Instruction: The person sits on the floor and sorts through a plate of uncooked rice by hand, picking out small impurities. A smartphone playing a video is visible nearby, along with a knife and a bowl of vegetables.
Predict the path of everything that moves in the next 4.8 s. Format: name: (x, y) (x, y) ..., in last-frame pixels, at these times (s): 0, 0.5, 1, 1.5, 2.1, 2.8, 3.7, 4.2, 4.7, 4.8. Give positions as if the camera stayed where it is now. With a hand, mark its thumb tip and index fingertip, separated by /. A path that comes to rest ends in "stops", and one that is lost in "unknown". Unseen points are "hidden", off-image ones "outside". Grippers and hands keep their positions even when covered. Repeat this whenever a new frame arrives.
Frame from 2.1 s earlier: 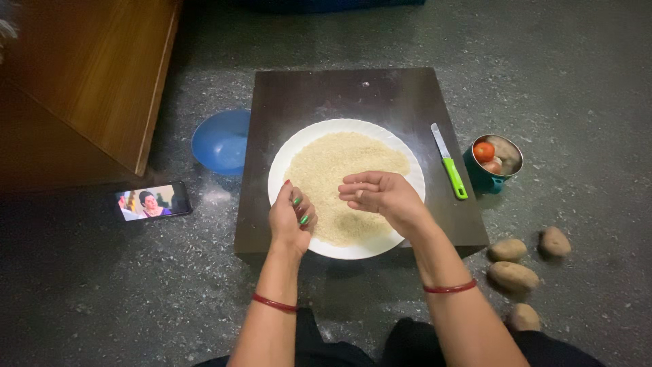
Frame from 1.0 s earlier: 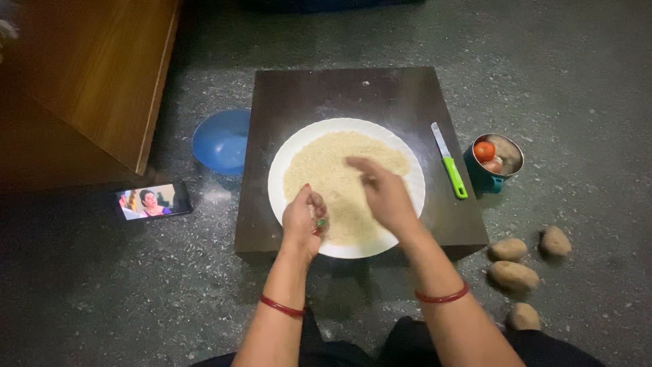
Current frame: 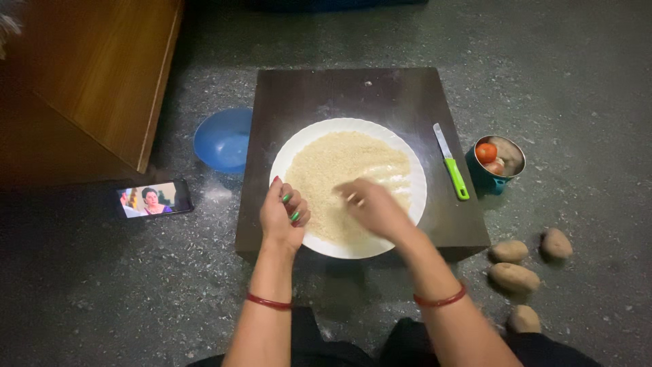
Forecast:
right hand: (349, 205)/(335, 189) (337, 200)/(332, 188) (344, 194)/(343, 186) (361, 179)/(350, 181) (360, 189)/(347, 173) (360, 182)/(345, 174) (361, 186)/(349, 170) (369, 171)/(348, 167) (362, 179)/(347, 161) (360, 188)/(346, 162)

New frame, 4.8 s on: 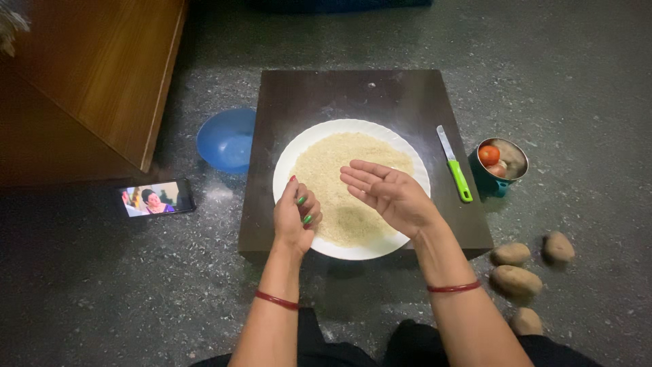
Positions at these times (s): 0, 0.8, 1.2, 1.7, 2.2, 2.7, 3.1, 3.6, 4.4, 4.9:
left hand: (293, 176)/(296, 201) (294, 176)/(295, 201) (299, 179)/(300, 203) (319, 192)/(332, 199) (290, 180)/(294, 202) (275, 179)/(281, 201) (292, 177)/(294, 202) stops
right hand: (367, 188)/(353, 162) (365, 184)/(367, 163) (370, 180)/(377, 159) (335, 194)/(333, 155) (387, 186)/(385, 165) (341, 240)/(314, 233) (380, 196)/(372, 174) (390, 186)/(388, 173) (379, 186)/(376, 178) (378, 175)/(370, 178)

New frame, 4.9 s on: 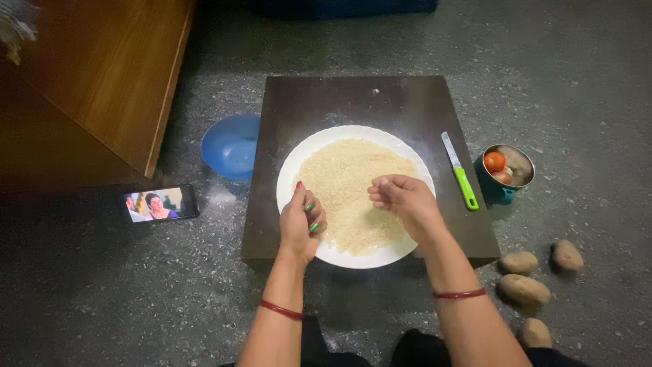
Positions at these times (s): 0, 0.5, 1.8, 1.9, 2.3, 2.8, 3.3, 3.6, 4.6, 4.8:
left hand: (300, 184)/(302, 211) (301, 184)/(302, 211) (300, 183)/(302, 211) (300, 184)/(302, 210) (300, 184)/(301, 209) (300, 183)/(300, 210) (298, 184)/(301, 209) (300, 183)/(302, 209) (302, 185)/(305, 210) (311, 188)/(316, 210)
right hand: (382, 182)/(374, 184) (376, 198)/(365, 182) (415, 202)/(407, 184) (414, 206)/(406, 189) (417, 210)/(409, 199) (405, 222)/(398, 214) (398, 214)/(395, 211) (392, 199)/(389, 198) (383, 199)/(372, 194) (386, 201)/(387, 190)

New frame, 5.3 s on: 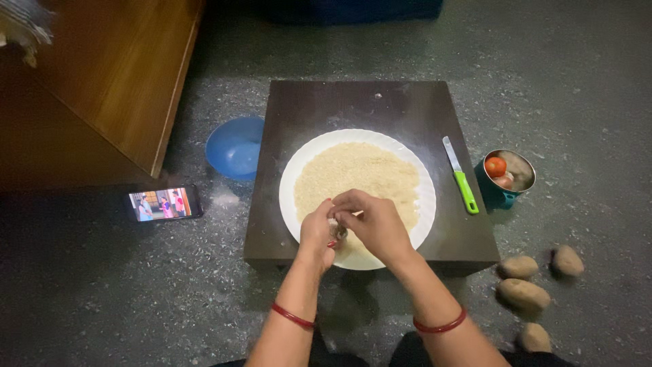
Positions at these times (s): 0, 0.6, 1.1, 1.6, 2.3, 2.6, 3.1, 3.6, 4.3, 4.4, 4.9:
left hand: (327, 200)/(336, 211) (305, 188)/(307, 211) (303, 188)/(304, 213) (294, 189)/(299, 214) (306, 189)/(307, 215) (303, 188)/(306, 213) (309, 189)/(309, 215) (308, 188)/(309, 213) (312, 191)/(317, 212) (309, 189)/(310, 212) (303, 188)/(305, 213)
right hand: (342, 213)/(339, 202) (387, 203)/(377, 179) (412, 193)/(396, 183) (395, 195)/(393, 184) (366, 198)/(363, 189) (372, 189)/(372, 186) (383, 190)/(374, 190) (387, 187)/(378, 183) (399, 197)/(388, 185) (399, 222)/(384, 217) (393, 209)/(374, 184)

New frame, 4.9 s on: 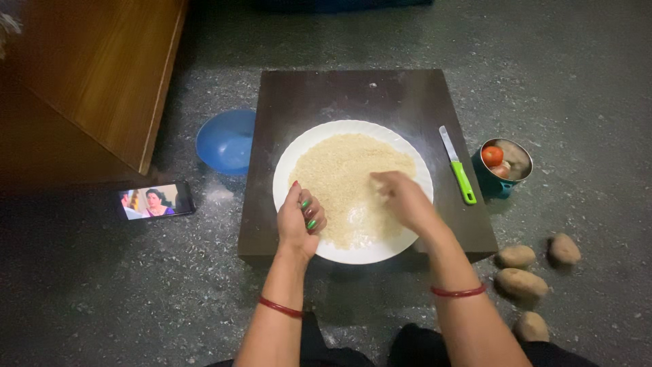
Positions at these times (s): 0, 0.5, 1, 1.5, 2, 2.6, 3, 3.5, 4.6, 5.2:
right hand: (388, 202)/(369, 176) (409, 185)/(402, 171) (355, 195)/(353, 188) (351, 196)/(350, 189) (357, 184)/(353, 187) (358, 198)/(346, 192) (353, 198)/(348, 198) (351, 195)/(351, 198) (374, 182)/(375, 190) (413, 177)/(405, 165)

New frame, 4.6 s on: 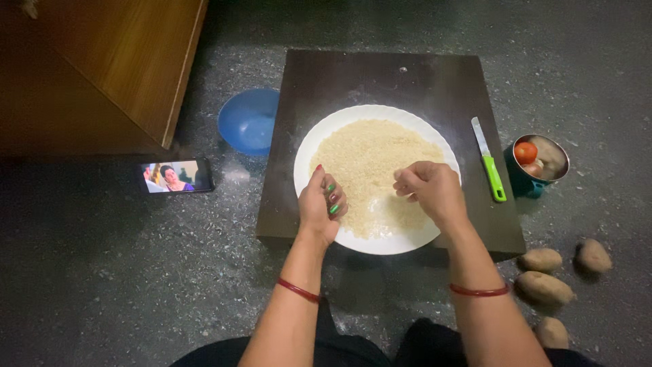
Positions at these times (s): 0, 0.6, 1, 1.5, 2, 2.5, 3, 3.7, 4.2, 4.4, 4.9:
left hand: (320, 166)/(324, 191) (320, 166)/(324, 192) (321, 166)/(324, 192) (319, 167)/(323, 192) (306, 167)/(313, 192) stops
right hand: (399, 172)/(399, 180) (439, 169)/(432, 157) (429, 172)/(432, 162) (392, 179)/(384, 166) (382, 204)/(376, 200) (409, 182)/(402, 169) (389, 190)/(389, 186) (408, 172)/(407, 163) (400, 170)/(402, 168) (395, 170)/(396, 171) (395, 171)/(406, 185)

